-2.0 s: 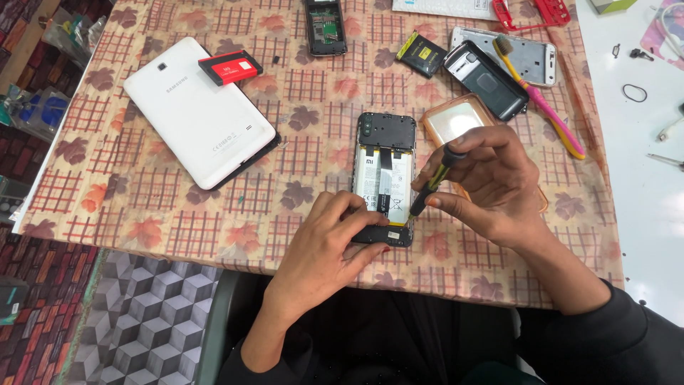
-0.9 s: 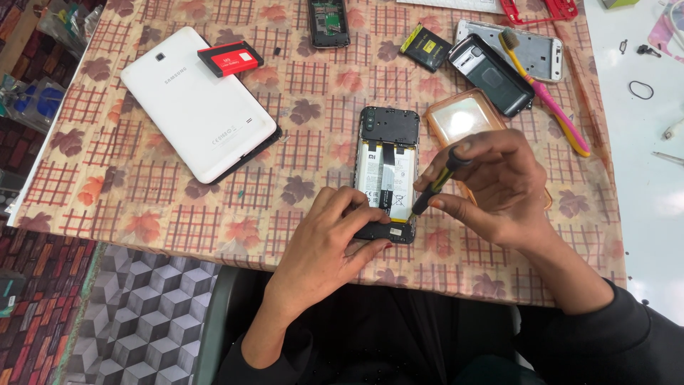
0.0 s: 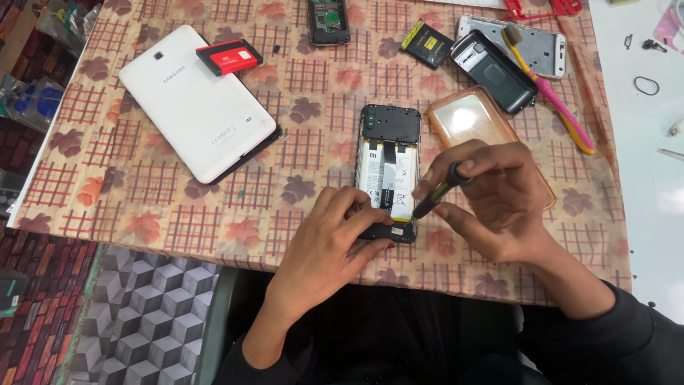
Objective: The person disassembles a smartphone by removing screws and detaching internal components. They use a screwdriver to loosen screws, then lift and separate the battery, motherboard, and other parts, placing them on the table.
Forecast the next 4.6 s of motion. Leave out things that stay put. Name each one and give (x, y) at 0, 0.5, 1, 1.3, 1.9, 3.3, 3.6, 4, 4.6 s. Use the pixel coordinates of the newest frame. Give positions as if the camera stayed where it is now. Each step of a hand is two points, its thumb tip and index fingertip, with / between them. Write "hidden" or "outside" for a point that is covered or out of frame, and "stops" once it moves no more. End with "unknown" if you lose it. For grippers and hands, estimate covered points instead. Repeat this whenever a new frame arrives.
black and green screwdriver: (436, 195) (438, 196) (434, 195) (444, 190) (490, 115) (434, 168) stops
right hand: (435, 213)/(465, 168) (434, 218)/(474, 167) (432, 220)/(466, 170) (444, 214)/(490, 161) (479, 126)/(534, 92) (439, 174)/(460, 112) (440, 172)/(455, 109) (436, 170)/(455, 111) (438, 158)/(461, 119)

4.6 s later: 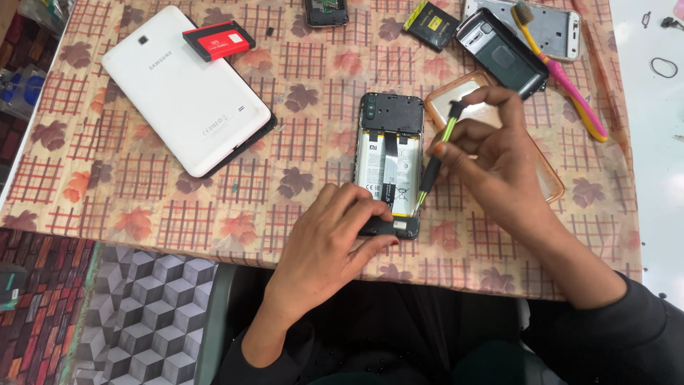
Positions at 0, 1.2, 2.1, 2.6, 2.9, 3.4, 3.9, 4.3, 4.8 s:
black and green screwdriver: (436, 160) (472, 150) (463, 119) (348, 110) stops
black phone speaker cover module: (389, 226) (352, 186) (361, 207) (368, 207) (368, 207) (366, 209) (363, 212) (370, 207) (366, 216)
left hand: (393, 245)/(380, 214) (347, 207)/(346, 185) (350, 214)/(359, 190) (347, 214)/(355, 188) (343, 213)/(347, 174) (343, 217)/(337, 163) (351, 217)/(341, 166) (349, 219)/(345, 166) (355, 227)/(347, 169)
right hand: (443, 145)/(468, 102) (477, 116)/(498, 77) (460, 134)/(483, 102) (402, 219)/(386, 190) (404, 214)/(388, 196) (403, 217)/(387, 201) (402, 222)/(385, 207) (408, 208)/(392, 194) (407, 224)/(391, 209)

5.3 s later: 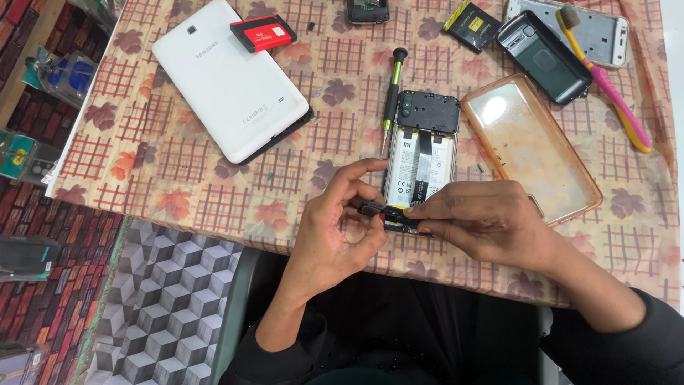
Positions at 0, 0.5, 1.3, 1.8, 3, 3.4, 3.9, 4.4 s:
black phone speaker cover module: (389, 214) (388, 214) (385, 216) (387, 211) (392, 218) (394, 225) stops
left hand: (384, 222)/(383, 161) (383, 221)/(374, 156) (380, 222)/(365, 157) (382, 216)/(371, 163) (382, 217)/(393, 201) (385, 232)/(399, 215) (384, 236)/(399, 220) (383, 236)/(400, 221)
right hand: (430, 227)/(415, 213) (427, 244)/(411, 234) (427, 248)/(410, 238) (428, 240)/(412, 228) (426, 234)/(408, 229) (428, 243)/(405, 232) stops

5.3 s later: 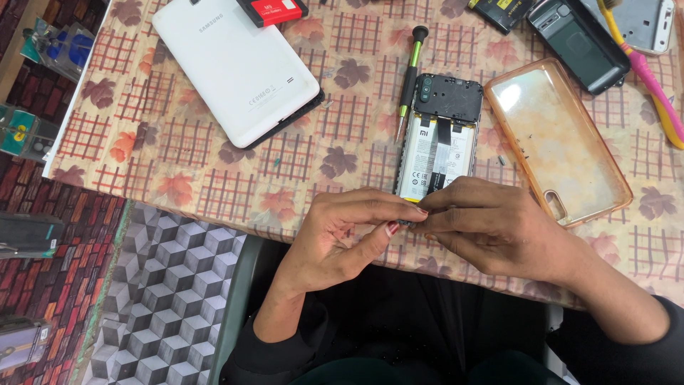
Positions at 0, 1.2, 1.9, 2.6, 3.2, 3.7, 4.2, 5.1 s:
black phone speaker cover module: (407, 221) (406, 218) (405, 211) (413, 206) (419, 205) (420, 207) stops
left hand: (390, 230)/(414, 212) (390, 225)/(411, 209) (389, 216)/(406, 200) (391, 210)/(402, 191) (392, 210)/(397, 193) (393, 211)/(397, 195) stops
right hand: (439, 240)/(420, 227) (437, 242)/(418, 227) (435, 243)/(415, 224) (449, 223)/(436, 217) (457, 212)/(443, 194) (456, 211)/(442, 198) stops

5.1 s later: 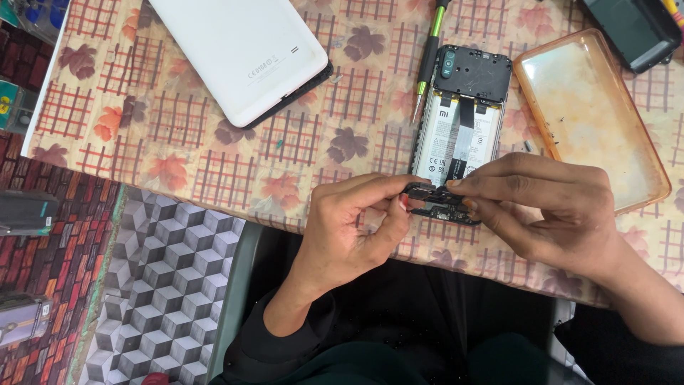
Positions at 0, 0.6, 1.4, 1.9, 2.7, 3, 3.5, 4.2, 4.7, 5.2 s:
black phone speaker cover module: (438, 197) (439, 198) (436, 200) (434, 199) (447, 207) stops
left hand: (409, 202)/(414, 178) (408, 203)/(417, 183) (405, 209)/(420, 186) (404, 202)/(416, 184) (415, 234)/(427, 195) (421, 239)/(429, 200) (414, 230)/(424, 193) (407, 228)/(417, 201) stops
right hand: (477, 199)/(463, 186) (477, 201)/(464, 187) (476, 204)/(463, 191) (475, 203)/(462, 192) (507, 197)/(471, 184) (517, 202)/(474, 187) (517, 197)/(479, 187) (503, 196)/(485, 185) (499, 199)/(491, 187) (497, 206)/(490, 195)

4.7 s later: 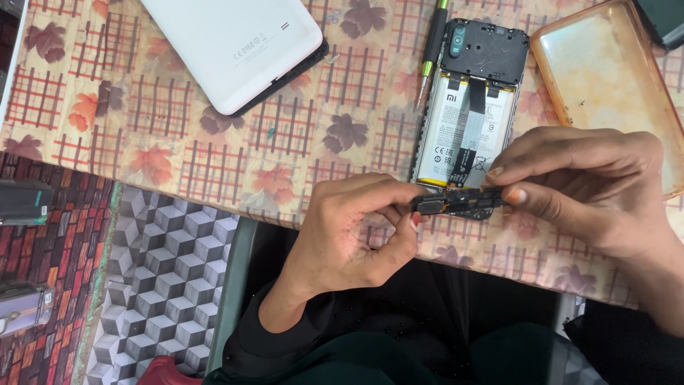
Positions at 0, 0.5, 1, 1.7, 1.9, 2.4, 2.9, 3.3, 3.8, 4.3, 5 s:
black and green screwdriver: (434, 36) (434, 36) (434, 36) (434, 36) (425, 34) (466, 38) (533, 178) (597, 184) (558, 202) (553, 211) (557, 210)
black phone speaker cover module: (457, 200) (453, 202) (451, 196) (414, 217) (414, 209) (396, 199) (406, 203) (410, 206) (409, 209) stops
left hand: (414, 226)/(425, 198) (413, 223)/(425, 196) (410, 204)/(422, 183) (412, 201)/(399, 197) (415, 201)/(408, 191) (418, 200)/(428, 158) (430, 210)/(435, 159) (431, 208)/(432, 174) (430, 210)/(429, 177) (428, 210)/(430, 180) (433, 217)/(435, 189)
right hand: (515, 190)/(507, 177) (512, 198)/(505, 186) (506, 204)/(500, 194) (460, 90)/(413, 49) (455, 91)/(417, 67) (464, 89)/(426, 63) (548, 168)/(534, 176) (550, 202)/(527, 182) (497, 201)/(489, 191) (490, 209)/(482, 201) (495, 213)/(486, 203)

